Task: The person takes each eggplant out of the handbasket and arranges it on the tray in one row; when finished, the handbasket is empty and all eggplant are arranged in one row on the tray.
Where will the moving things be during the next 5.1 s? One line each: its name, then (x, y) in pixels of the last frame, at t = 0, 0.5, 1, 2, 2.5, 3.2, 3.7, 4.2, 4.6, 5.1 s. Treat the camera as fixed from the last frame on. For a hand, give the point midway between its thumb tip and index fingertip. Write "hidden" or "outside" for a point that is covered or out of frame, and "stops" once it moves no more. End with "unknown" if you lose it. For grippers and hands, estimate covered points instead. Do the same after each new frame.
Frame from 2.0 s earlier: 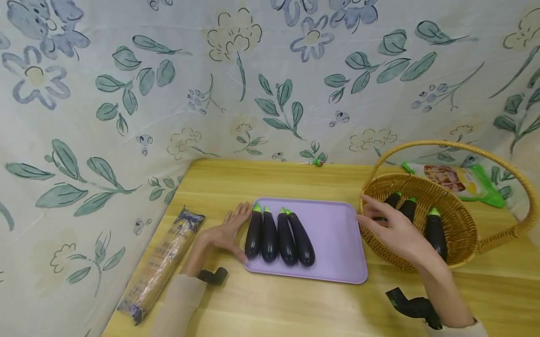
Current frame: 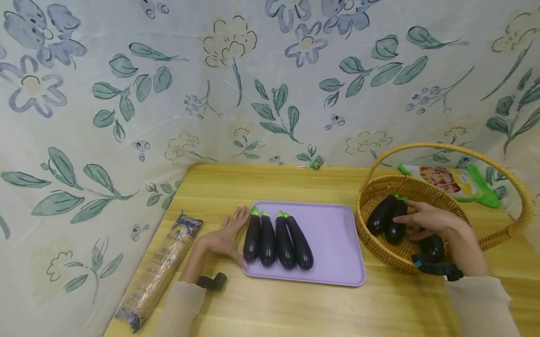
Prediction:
dark purple eggplant with green stem: (397, 222) (397, 222) (398, 222) (399, 224) (337, 237) (323, 236) (319, 237) (316, 239) stops
right hand: (408, 209) (406, 210) (406, 208) (410, 212) (343, 226) (325, 228) (319, 232) stops

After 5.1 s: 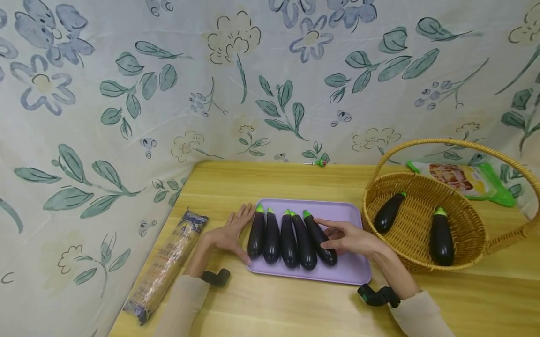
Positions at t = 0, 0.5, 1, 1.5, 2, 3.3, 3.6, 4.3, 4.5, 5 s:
right hand: (322, 233) (332, 227) (384, 198) (405, 189) (404, 201) (395, 205) stops

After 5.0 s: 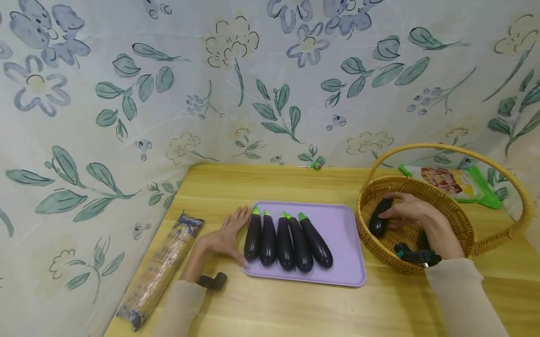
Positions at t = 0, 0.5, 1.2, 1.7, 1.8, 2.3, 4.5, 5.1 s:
dark purple eggplant with green stem: (381, 216) (378, 216) (386, 223) (335, 234) (334, 233) (330, 237) stops
dark purple eggplant with green stem: (424, 242) (424, 242) (424, 242) (424, 242) (424, 242) (424, 242) hidden (386, 221)
right hand: (387, 206) (386, 205) (386, 212) (331, 228) (329, 228) (327, 232) unknown

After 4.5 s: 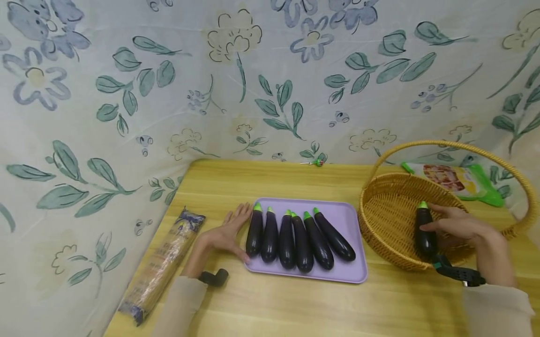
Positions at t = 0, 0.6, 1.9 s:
dark purple eggplant with green stem: hidden (390, 220) (339, 228)

